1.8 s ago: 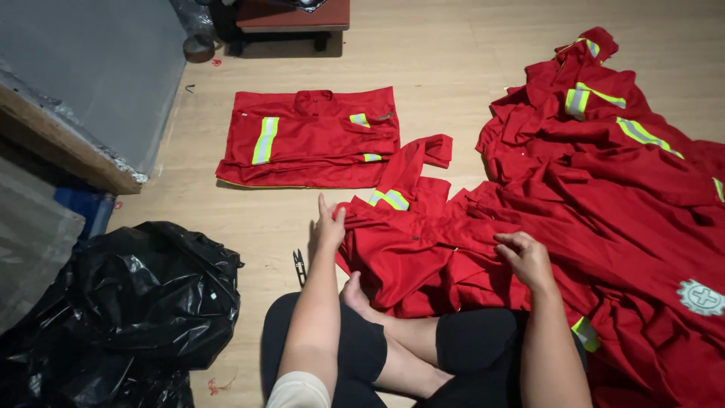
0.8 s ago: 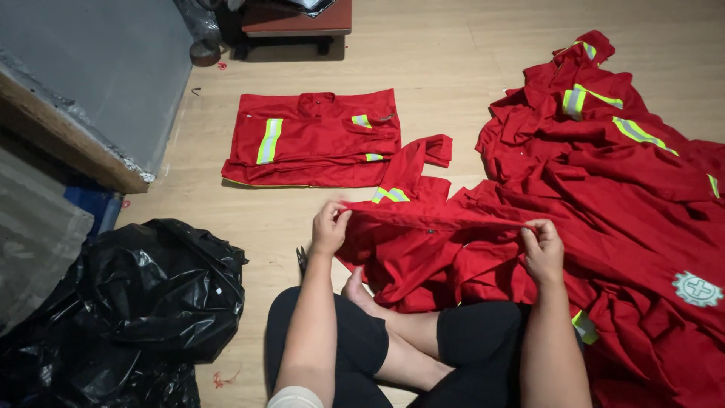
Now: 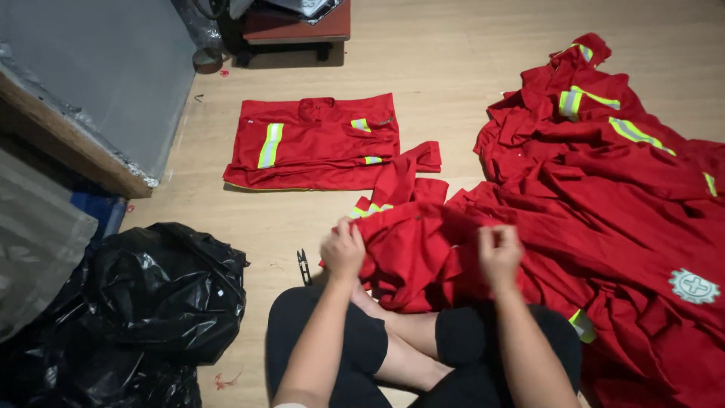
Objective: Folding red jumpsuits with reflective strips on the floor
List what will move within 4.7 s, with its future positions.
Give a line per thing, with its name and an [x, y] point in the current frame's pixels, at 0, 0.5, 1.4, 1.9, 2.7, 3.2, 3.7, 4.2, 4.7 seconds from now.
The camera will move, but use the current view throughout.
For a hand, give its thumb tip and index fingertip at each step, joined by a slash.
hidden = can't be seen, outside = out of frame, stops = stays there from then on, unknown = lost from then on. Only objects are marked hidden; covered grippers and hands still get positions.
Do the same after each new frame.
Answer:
left hand: [357, 225]/[354, 222] [398, 272]/[408, 261] [432, 276]/[415, 268] [437, 278]/[428, 264] [399, 286]/[387, 284] [391, 279]/[393, 279] stops
right hand: [486, 230]/[490, 228] [417, 272]/[416, 268] [434, 274]/[437, 264] [461, 240]/[467, 244] [407, 271]/[408, 272] [394, 283]/[393, 278] [400, 280]/[405, 284] [404, 277]/[402, 281] [396, 281]/[401, 282]

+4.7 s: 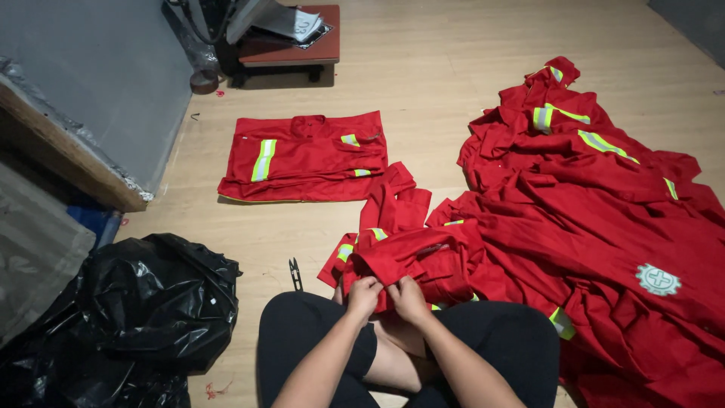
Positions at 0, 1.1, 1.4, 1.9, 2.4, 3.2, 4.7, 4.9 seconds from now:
red work shirt with reflective strips: [406, 249] [405, 250] [406, 251] [405, 250] [406, 250] [405, 260] [419, 227] [397, 239]
left hand: [384, 283]/[384, 280] [379, 278]/[374, 266] [386, 275]/[380, 265] [393, 282]/[389, 265] [383, 272]/[383, 258] [367, 269]/[372, 265] [322, 204]/[316, 194] [297, 199]/[297, 194]
right hand: [387, 284]/[392, 285] [385, 280]/[386, 279] [393, 275]/[390, 274] [392, 275]/[392, 278] [392, 291]/[393, 287] [443, 251]/[438, 245] [498, 188]/[504, 174] [484, 211]/[490, 201]

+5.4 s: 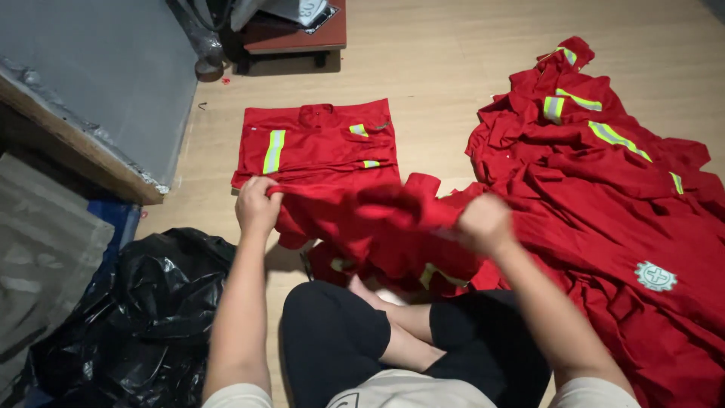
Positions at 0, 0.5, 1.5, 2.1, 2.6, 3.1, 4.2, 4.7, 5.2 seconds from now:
red work shirt with reflective strips: [379, 232] [355, 253] [363, 245] [353, 244] [385, 242] [387, 241] [391, 248] [394, 270] [403, 213]
left hand: [277, 192]/[276, 187] [255, 218]/[250, 215] [249, 226]/[242, 224] [247, 228]/[241, 222] [269, 215]/[269, 205] [284, 225]/[282, 215] [259, 214]/[265, 208] [233, 225]/[239, 221] [314, 156]/[308, 146]
right hand: [463, 221]/[470, 225] [432, 251]/[428, 242] [426, 279]/[427, 264] [421, 252]/[423, 243] [490, 216]/[488, 199] [489, 215]/[493, 208] [510, 229]/[505, 221] [574, 279]/[566, 253] [497, 155]/[502, 148]

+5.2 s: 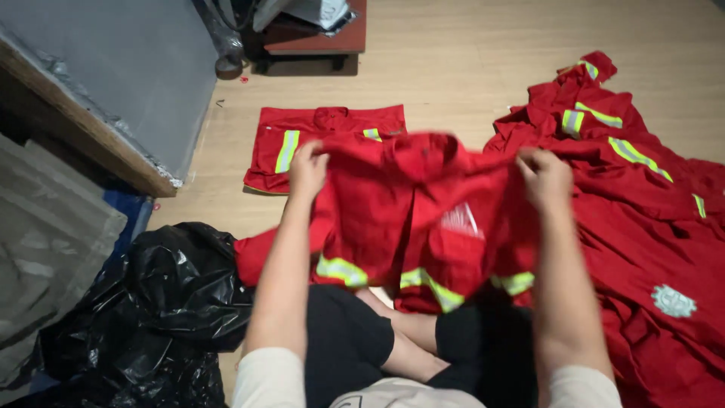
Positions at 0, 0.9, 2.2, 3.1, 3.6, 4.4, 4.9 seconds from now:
red work shirt with reflective strips: [413, 221] [400, 225] [397, 224] [398, 228] [401, 225] [400, 235] [399, 234]
left hand: [327, 160]/[322, 149] [361, 264]/[360, 268] [379, 267]/[381, 259] [354, 246]/[356, 241] [383, 253]/[382, 254] [335, 237]/[324, 237] [335, 237]/[330, 233]
right hand: [513, 168]/[517, 160] [397, 299]/[412, 283] [417, 257]/[417, 244] [459, 257]/[462, 248] [457, 251]/[457, 243] [453, 259]/[467, 241] [459, 257]/[459, 241]

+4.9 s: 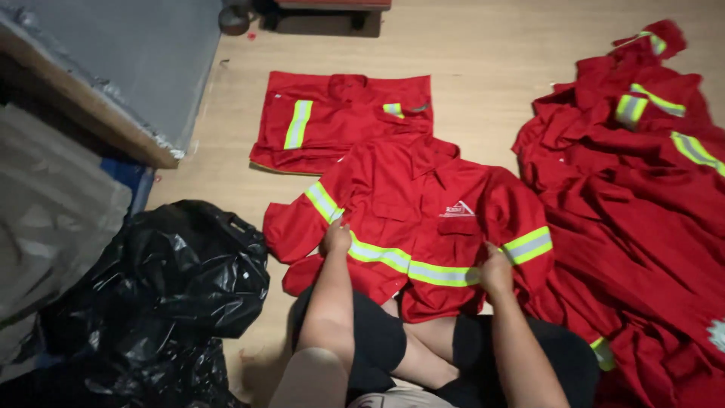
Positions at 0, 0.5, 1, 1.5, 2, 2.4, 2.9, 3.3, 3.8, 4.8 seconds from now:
small black thread snips: hidden hidden hidden hidden hidden hidden hidden [290, 281] [366, 269] [365, 222]
left hand: [348, 223]/[342, 218] [350, 245]/[345, 242] [351, 217]/[349, 225] [319, 216]/[323, 215] [307, 249]/[297, 254] [292, 285]/[278, 279] [294, 285]/[299, 283] [288, 284]/[287, 283] [363, 258]/[365, 252] [349, 221]/[352, 220]
right hand: [480, 257]/[482, 239] [505, 281]/[505, 282] [500, 279]/[500, 281] [502, 280]/[502, 280] [501, 284]/[500, 280] [491, 289]/[492, 274] [467, 296]/[473, 277] [444, 288]/[448, 268] [367, 278]/[366, 261] [370, 231]/[371, 218]

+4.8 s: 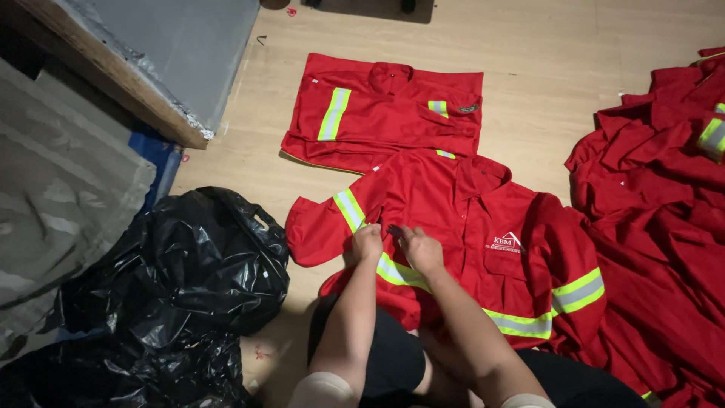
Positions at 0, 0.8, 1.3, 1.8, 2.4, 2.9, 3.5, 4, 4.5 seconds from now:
red work shirt with reflective strips: [459, 244] [458, 244] [458, 245] [458, 244] [454, 243] [457, 246] [459, 256] stops
small black thread snips: [397, 232] [392, 235] [400, 233] [404, 236] [417, 238] [408, 228] [419, 238] [418, 246] [424, 248]
left hand: [378, 227]/[381, 226] [382, 235]/[385, 233] [392, 237]/[396, 235] [397, 238]/[401, 237] [367, 218]/[368, 220] [384, 225]/[382, 224] [386, 246]/[387, 248] [397, 254]/[399, 254] [387, 255]/[390, 259]
right hand: [401, 243]/[402, 228] [402, 244]/[397, 228] [410, 242]/[406, 226] [416, 244]/[412, 233] [421, 245]/[424, 233] [397, 232]/[399, 235] [405, 243]/[406, 252] [405, 251]/[405, 259] [409, 253]/[406, 263]

